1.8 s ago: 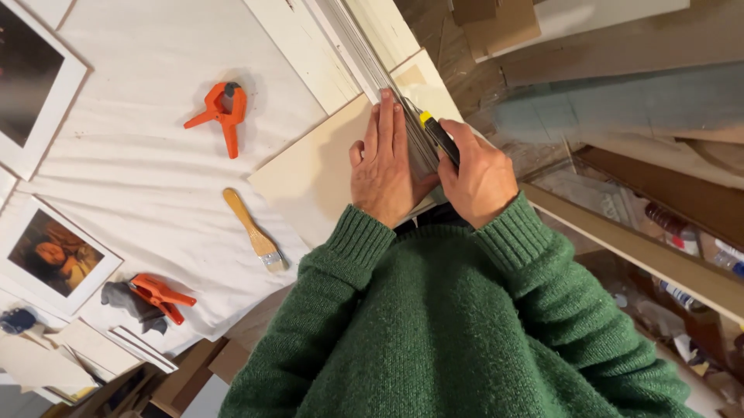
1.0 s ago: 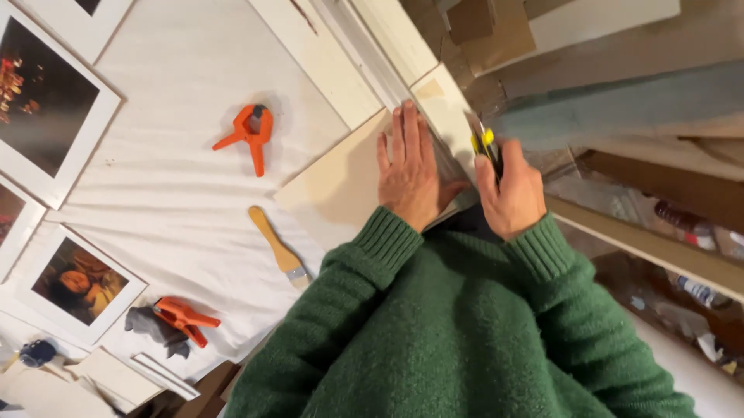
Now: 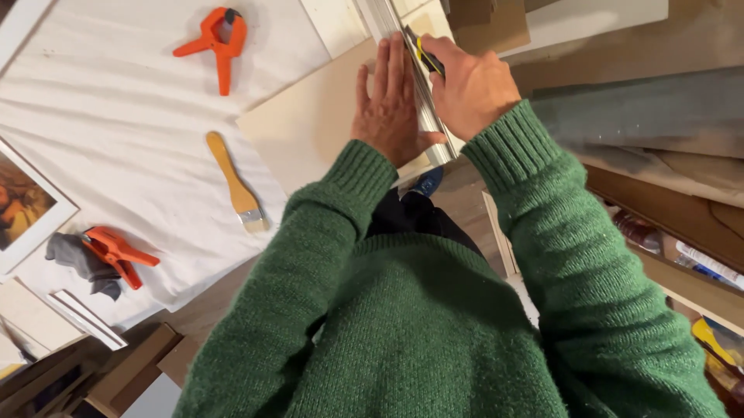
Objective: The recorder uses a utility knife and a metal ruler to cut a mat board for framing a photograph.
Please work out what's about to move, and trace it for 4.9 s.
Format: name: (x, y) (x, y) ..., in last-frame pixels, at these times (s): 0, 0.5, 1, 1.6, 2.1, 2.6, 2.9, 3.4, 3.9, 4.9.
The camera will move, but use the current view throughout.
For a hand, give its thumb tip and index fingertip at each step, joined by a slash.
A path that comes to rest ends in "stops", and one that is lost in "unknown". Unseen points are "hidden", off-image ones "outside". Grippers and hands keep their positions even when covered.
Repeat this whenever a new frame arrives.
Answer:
yellow and black utility knife: (428, 59) (498, 193) (455, 86) (422, 37) (489, 203) (444, 51) (425, 38) (490, 199) (451, 64) (487, 192)
right hand: (434, 80)/(428, 40) (501, 216)/(498, 182) (463, 108)/(462, 67) (432, 62)/(422, 19) (497, 215)/(486, 187) (450, 74)/(447, 31) (435, 58)/(428, 15) (499, 208)/(487, 183) (460, 88)/(456, 47) (495, 208)/(484, 178)

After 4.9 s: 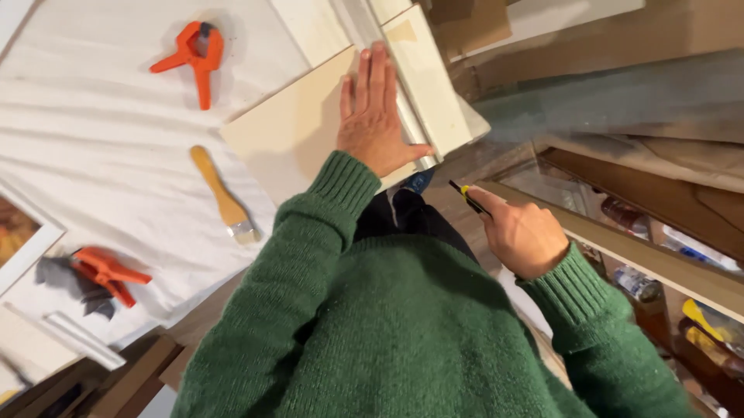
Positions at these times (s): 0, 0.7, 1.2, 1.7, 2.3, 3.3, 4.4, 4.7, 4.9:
yellow and black utility knife: (474, 201) (406, 52) (456, 170) (435, 93) (405, 52) (510, 138) (486, 74) (487, 73) (500, 63)
cream mat board: (334, 116) (334, 116) (334, 116) (334, 116) (334, 116) (334, 116) (359, 138) (364, 136) (372, 130)
left hand: (433, 158)/(381, 65) (435, 162)/(383, 64) (435, 159)/(382, 64) (433, 162)/(380, 65) (434, 161)/(380, 62) (417, 150)/(365, 64) (274, 204)/(284, 194) (272, 206)/(287, 190) (279, 203)/(293, 188)
right hand: (483, 216)/(471, 187) (416, 72)/(407, 29) (468, 186)/(459, 155) (442, 116)/(435, 77) (414, 72)/(407, 32) (496, 159)/(520, 157) (470, 104)/(485, 92) (471, 103)/(488, 93) (482, 96)/(500, 88)

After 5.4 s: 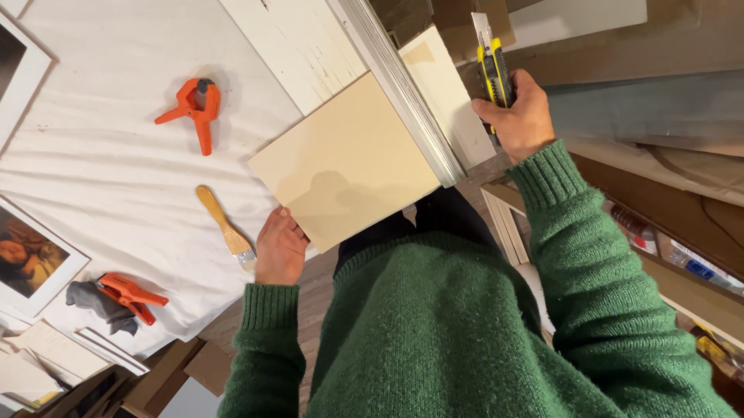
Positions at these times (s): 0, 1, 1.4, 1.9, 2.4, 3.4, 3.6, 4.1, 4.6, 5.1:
yellow and black utility knife: (493, 70) (484, 68) (489, 67) (484, 69) (512, 79) (493, 172) (490, 170) (500, 169) stops
long metal ruler: (381, 58) (383, 52) (386, 43) (390, 43) (393, 32) (387, 38) (383, 38) (377, 45) (373, 48) (373, 55)
left hand: (285, 212)/(297, 198) (436, 144)/(404, 101) (436, 143)/(406, 98) (440, 141)/(407, 95) (442, 143)/(411, 95) (438, 146)/(421, 94) (437, 147)/(422, 95) (437, 152)/(406, 94) stops
right hand: (476, 102)/(493, 94) (469, 100)/(483, 89) (469, 97)/(481, 83) (464, 98)/(475, 83) (496, 109)/(508, 103) (459, 190)/(475, 178) (457, 189)/(473, 176) (466, 190)/(482, 178) stops

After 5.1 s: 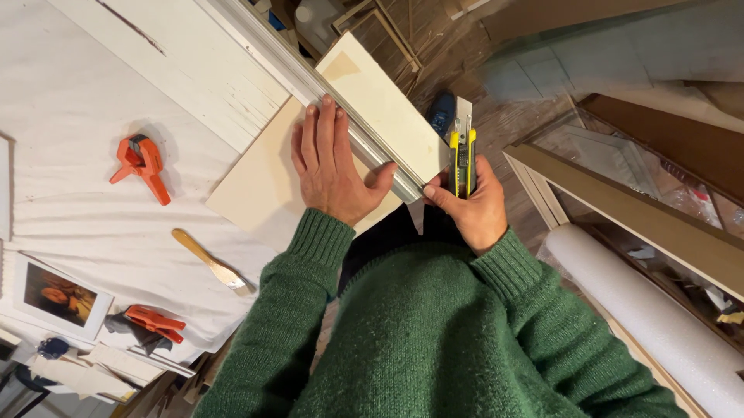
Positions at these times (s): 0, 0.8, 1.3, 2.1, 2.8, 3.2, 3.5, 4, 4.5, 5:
yellow and black utility knife: (463, 158) (445, 108) (323, 100) (440, 192) (350, 115) (331, 94) (399, 153) (437, 189) (542, 188) (442, 59)
long metal ruler: (294, 74) (301, 90) stops
right hand: (429, 189)/(448, 173) (451, 138)/(455, 92) (340, 118)/(317, 87) (459, 210)/(440, 179) (372, 133)/(349, 99) (348, 109)/(329, 78) (412, 165)/(395, 135) (458, 208)/(437, 176) (545, 215)/(567, 201) (436, 94)/(439, 80)

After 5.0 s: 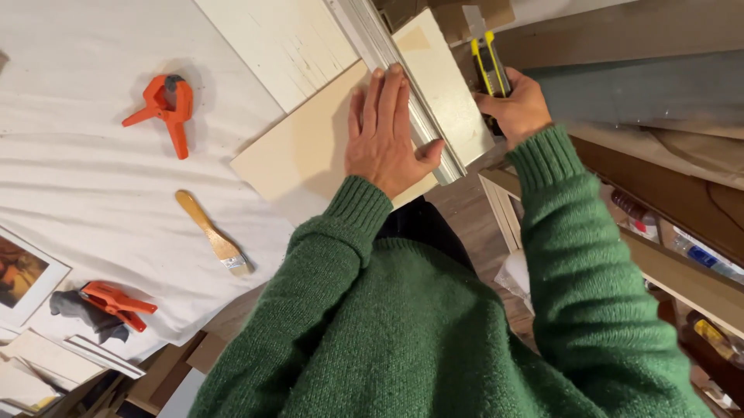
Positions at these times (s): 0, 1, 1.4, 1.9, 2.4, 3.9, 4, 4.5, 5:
yellow and black utility knife: (489, 65) (520, 89) (492, 82) (493, 79) (494, 78) (496, 52) (472, 46) (417, 68) (412, 61)
cream mat board: (359, 130) (361, 138) (362, 143) (362, 143) (363, 145) (356, 139) stops
left hand: (438, 140)/(396, 80) (299, 174)/(257, 162) (249, 210)/(251, 204) (257, 202)/(264, 194) (265, 201)/(277, 192) (430, 155)/(398, 106) (431, 156)/(399, 105) (431, 154)/(406, 96) (428, 152)/(402, 95)
right hand: (477, 95)/(481, 85) (496, 115)/(502, 103) (474, 110)/(483, 98) (472, 112)/(483, 97) (473, 113)/(485, 99) (473, 84)/(489, 76) (467, 75)/(480, 52) (428, 86)/(414, 48) (430, 77)/(412, 52)

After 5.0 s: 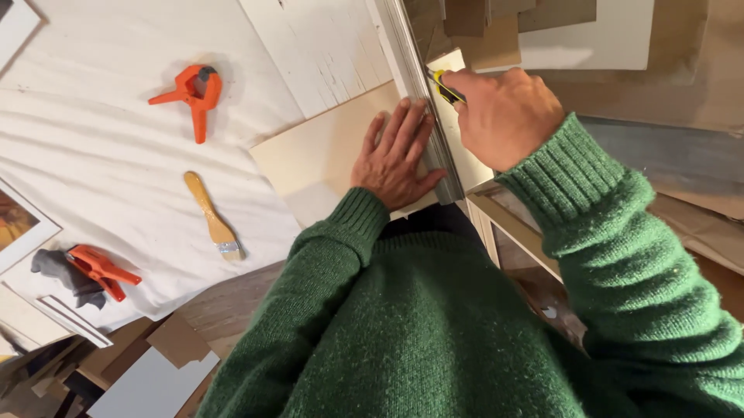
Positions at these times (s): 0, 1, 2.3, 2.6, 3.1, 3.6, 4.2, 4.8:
yellow and black utility knife: (448, 88) (481, 191) (527, 182) (530, 173) (533, 165) (510, 165) (448, 158) (535, 112)
right hand: (462, 107)/(449, 80) (498, 197)/(481, 184) (501, 198)/(510, 189) (496, 186)/(509, 178) (498, 182)/(510, 171) (499, 171)/(495, 162) (442, 187)/(434, 171) (525, 133)/(537, 114)

